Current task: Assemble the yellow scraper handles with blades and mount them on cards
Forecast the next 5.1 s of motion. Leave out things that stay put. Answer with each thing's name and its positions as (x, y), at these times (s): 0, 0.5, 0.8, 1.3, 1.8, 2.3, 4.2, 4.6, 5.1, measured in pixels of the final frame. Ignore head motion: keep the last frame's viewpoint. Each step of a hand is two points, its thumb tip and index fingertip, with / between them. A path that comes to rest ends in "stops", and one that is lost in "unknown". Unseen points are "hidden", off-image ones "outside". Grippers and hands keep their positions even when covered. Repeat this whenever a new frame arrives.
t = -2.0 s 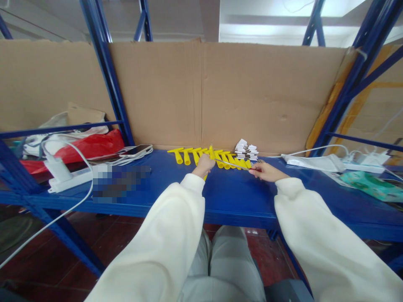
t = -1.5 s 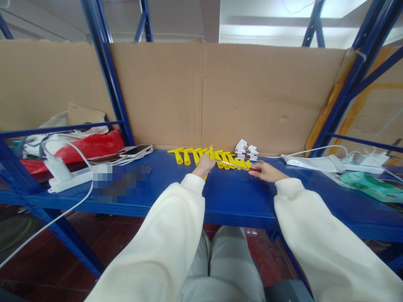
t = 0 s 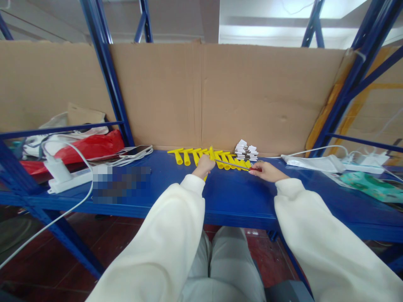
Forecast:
yellow scraper handle: (210, 163) (210, 162) (210, 163) (210, 163) (210, 163) (210, 163) (221, 166) (223, 167) (224, 167)
red-handled screwdriver: (241, 167) (241, 167) (241, 168) (241, 168) (241, 167) (242, 167) (249, 172) stops
left hand: (212, 164)/(214, 164) (212, 165)/(214, 164) (212, 164)/(214, 164) (213, 165)/(216, 164) (214, 165)/(216, 164) (213, 165)/(215, 164) (220, 170)/(223, 163) (221, 170)/(224, 162) (224, 172)/(227, 162)
right hand: (246, 171)/(253, 174) (246, 172)/(254, 173) (244, 172)/(252, 174) (245, 174)/(253, 175) (245, 173)/(254, 175) (249, 173)/(255, 174) (258, 166)/(255, 167) (259, 168)/(257, 170) (257, 169)/(257, 171)

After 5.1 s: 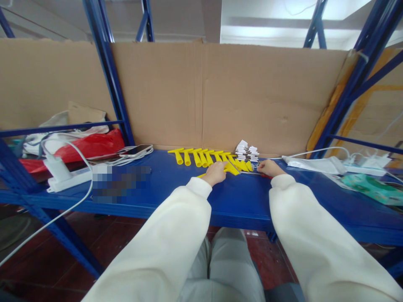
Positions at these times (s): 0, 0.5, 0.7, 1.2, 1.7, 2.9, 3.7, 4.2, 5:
left hand: (224, 173)/(227, 163) (224, 173)/(227, 164) (224, 173)/(228, 164) (224, 173)/(227, 163) (224, 173)/(228, 162) (223, 170)/(232, 163) (226, 168)/(232, 159) (226, 168)/(236, 160) (232, 164)/(225, 151)
right hand: (258, 170)/(258, 172) (256, 170)/(256, 172) (256, 170)/(255, 172) (254, 169)/(252, 171) (255, 170)/(253, 172) (232, 167)/(235, 169) (234, 163)/(238, 164) (244, 155)/(243, 158) (257, 169)/(256, 171)

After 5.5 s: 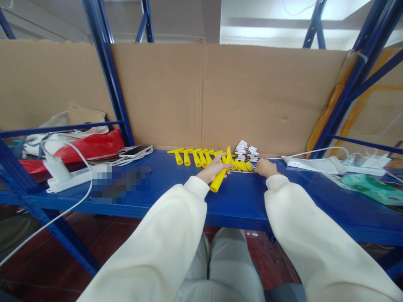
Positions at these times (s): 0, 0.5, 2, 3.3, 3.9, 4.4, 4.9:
left hand: (231, 165)/(228, 153) (232, 164)/(227, 153) (237, 172)/(236, 162) (235, 172)/(236, 162) (236, 171)/(235, 161) (235, 171)/(236, 161) (238, 171)/(239, 159)
right hand: (256, 170)/(256, 169) (256, 170)/(254, 169) (236, 159)/(239, 160) (237, 162)/(238, 162) (234, 160)/(238, 162) (234, 160)/(239, 162) (238, 159)/(239, 157)

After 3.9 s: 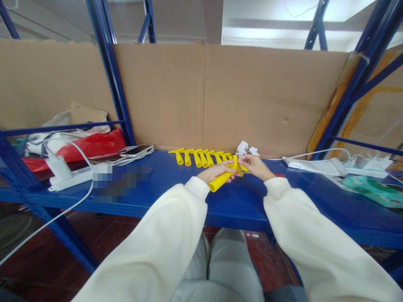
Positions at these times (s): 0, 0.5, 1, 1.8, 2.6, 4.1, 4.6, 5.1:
yellow scraper handle: (225, 176) (226, 176) (226, 176) (208, 167) (207, 170) stops
red-handled screwdriver: (251, 174) (251, 174) (251, 174) (251, 174) (245, 166) (241, 164) stops
left hand: (237, 172)/(235, 162) (236, 172)/(236, 162) (238, 171)/(240, 159) (214, 161)/(212, 151) (214, 165)/(212, 155) stops
right hand: (235, 161)/(239, 163) (235, 161)/(240, 163) (239, 160)/(240, 158) (258, 178)/(263, 175) (254, 171)/(258, 170) (251, 169)/(251, 169) (247, 171)/(255, 167) (249, 172)/(256, 167)

